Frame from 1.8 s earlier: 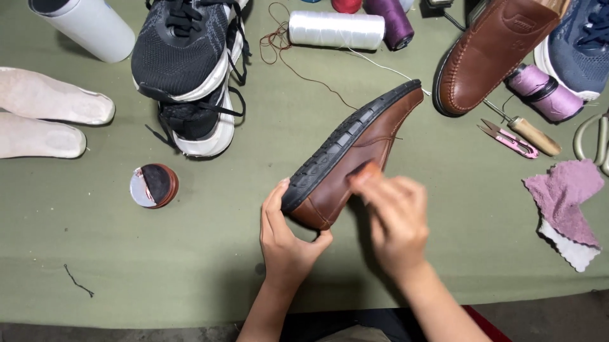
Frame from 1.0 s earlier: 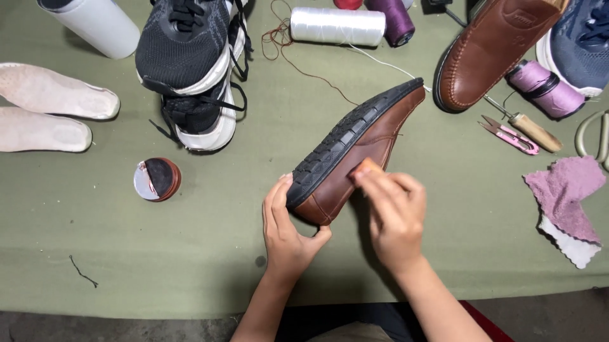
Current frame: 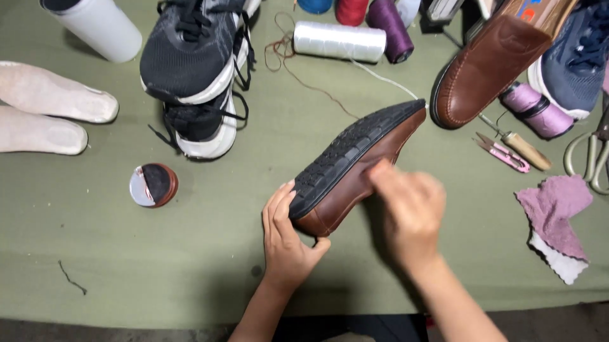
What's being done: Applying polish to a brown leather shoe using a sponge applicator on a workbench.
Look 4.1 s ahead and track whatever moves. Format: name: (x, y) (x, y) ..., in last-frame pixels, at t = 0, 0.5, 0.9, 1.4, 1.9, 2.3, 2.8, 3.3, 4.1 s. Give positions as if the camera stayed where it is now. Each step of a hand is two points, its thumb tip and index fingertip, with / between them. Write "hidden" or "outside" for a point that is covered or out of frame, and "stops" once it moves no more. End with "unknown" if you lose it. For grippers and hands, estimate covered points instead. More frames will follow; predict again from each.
orange polish-stained sponge: (377, 171) (374, 163) (372, 162) (381, 186) (385, 185) (369, 191) (377, 187) (372, 188) (414, 159)
right hand: (387, 187)/(373, 174) (380, 183)/(365, 167) (373, 187)/(360, 169) (384, 209)/(372, 194) (390, 205)/(376, 192) (369, 213)/(359, 200) (374, 207)/(366, 193) (368, 208)/(359, 195) (431, 172)/(419, 163)

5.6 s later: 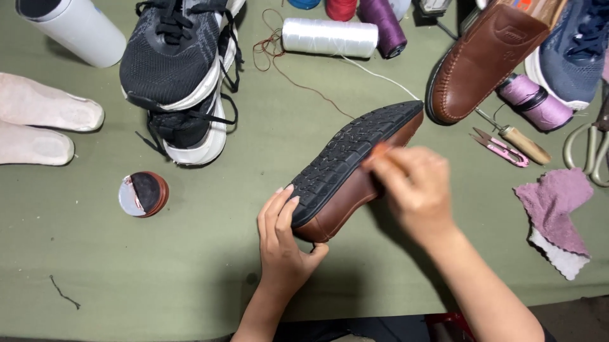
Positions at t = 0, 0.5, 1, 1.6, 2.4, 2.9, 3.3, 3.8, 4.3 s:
orange polish-stained sponge: (381, 155) (378, 159) (354, 179) (336, 201) (428, 112) (410, 125) (419, 118) stops
right hand: (373, 162)/(372, 157) (376, 170)/(370, 161) (356, 195)/(351, 183) (333, 218)/(334, 206) (435, 119)/(428, 115) (416, 136)/(406, 129) (427, 124)/(416, 122) (413, 137)/(412, 125) (420, 135)/(414, 122)

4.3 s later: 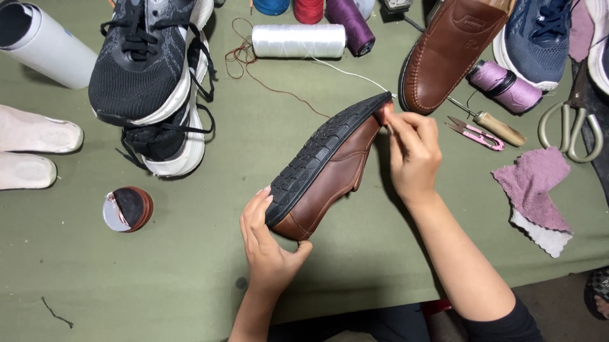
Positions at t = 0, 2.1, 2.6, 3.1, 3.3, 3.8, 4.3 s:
brown leather loafer with black sole: (329, 165) (320, 167) (315, 167) (321, 163) stops
orange polish-stained sponge: (384, 113) (343, 182) (340, 170) (319, 201) (314, 209) (311, 227) (307, 223)
left hand: (295, 234)/(270, 199) (301, 243)/(268, 198) (294, 239)/(257, 202) (300, 234)/(262, 200) stops
right hand: (392, 129)/(384, 116) (341, 207)/(333, 189) (337, 185)/(335, 172) (323, 210)/(319, 196) (318, 219)/(311, 211) (321, 242)/(305, 237) (315, 237)/(301, 232)

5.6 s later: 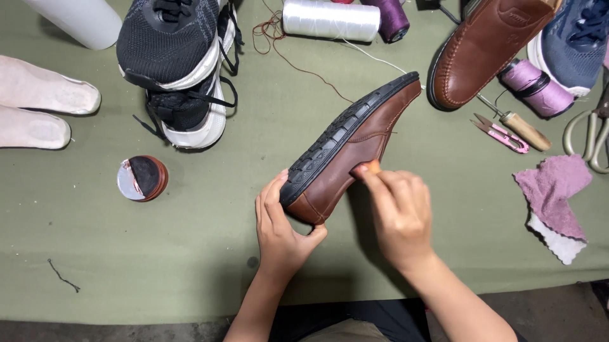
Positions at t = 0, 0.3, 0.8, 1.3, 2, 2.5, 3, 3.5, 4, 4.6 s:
brown leather loafer with black sole: (345, 148) (346, 147) (344, 147) (331, 122) (337, 128) (434, 86) (595, 61) (607, 47) (480, 21) (479, 31)
orange polish-stained sponge: (366, 169) (409, 153) (377, 149) (450, 216) (412, 191) (503, 124) outside outside outside outside
left hand: (311, 217)/(283, 179) (313, 216)/(283, 177) (313, 216)/(283, 176) (281, 187)/(270, 161) (313, 195)/(266, 133) (448, 144)/(413, 25) (606, 139)/outside outside (512, 79)/outside (487, 78)/outside
right hand: (373, 177)/(364, 165) (421, 160)/(415, 153) (381, 164)/(372, 152) (470, 217)/(466, 203) (437, 191)/(432, 178) (506, 136)/(503, 111) outside outside outside (581, 6)/outside

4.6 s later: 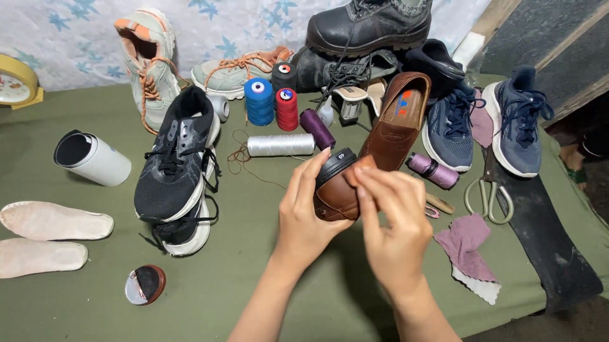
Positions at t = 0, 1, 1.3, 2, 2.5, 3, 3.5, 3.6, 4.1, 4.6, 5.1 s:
brown leather loafer with black sole: (337, 186) (354, 186) (362, 187) (351, 182) (342, 177) (351, 181) (352, 179) (350, 181) (350, 178) (356, 176) (341, 176)
orange polish-stained sponge: (361, 170) (372, 188) (403, 171) (371, 177) (367, 191) (379, 174) (398, 157) (369, 162) (355, 182) (351, 193) (393, 181)
left hand: (353, 204)/(326, 154) (351, 187)/(344, 157) (358, 205)/(340, 157) (355, 189)/(332, 154) (345, 190)/(321, 148) (359, 196)/(331, 150) (346, 193)/(324, 150) (348, 192)/(329, 152) (350, 193)/(324, 161) (335, 192)/(325, 162) (346, 196)/(308, 161)
right hand: (363, 187)/(356, 174) (363, 212)/(357, 194) (417, 180)/(411, 162) (372, 197)/(372, 170) (360, 224)/(366, 180) (379, 191)/(379, 163) (412, 166)/(396, 153) (379, 176)/(368, 157) (359, 215)/(348, 194) (357, 233)/(339, 210) (419, 197)/(394, 187)

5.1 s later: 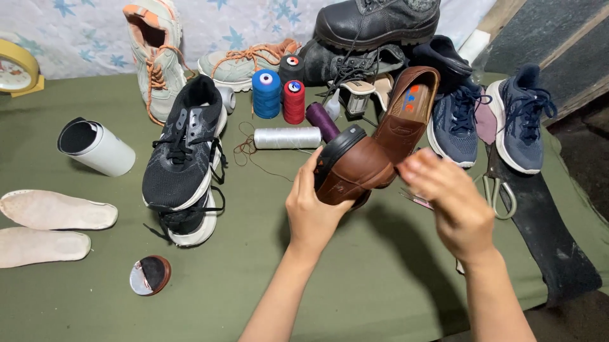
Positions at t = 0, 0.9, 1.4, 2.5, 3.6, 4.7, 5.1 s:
brown leather loafer with black sole: (352, 167) (332, 175) (334, 185) (247, 235) (307, 222) (318, 219) (315, 222)
orange polish-stained sponge: (406, 171) (356, 191) (374, 185) (372, 256) (390, 252) (284, 245) (282, 256)
left hand: (356, 188)/(320, 152) (337, 194)/(299, 160) (332, 198)/(297, 168) (218, 274)/(191, 266) (297, 276)/(260, 244) (298, 276)/(261, 238) (297, 279)/(254, 236)
right hand: (432, 187)/(407, 177) (363, 211)/(354, 191) (384, 189)/(370, 183) (388, 257)/(376, 249) (405, 256)/(395, 245) (290, 262)/(275, 249) (289, 284)/(274, 273)

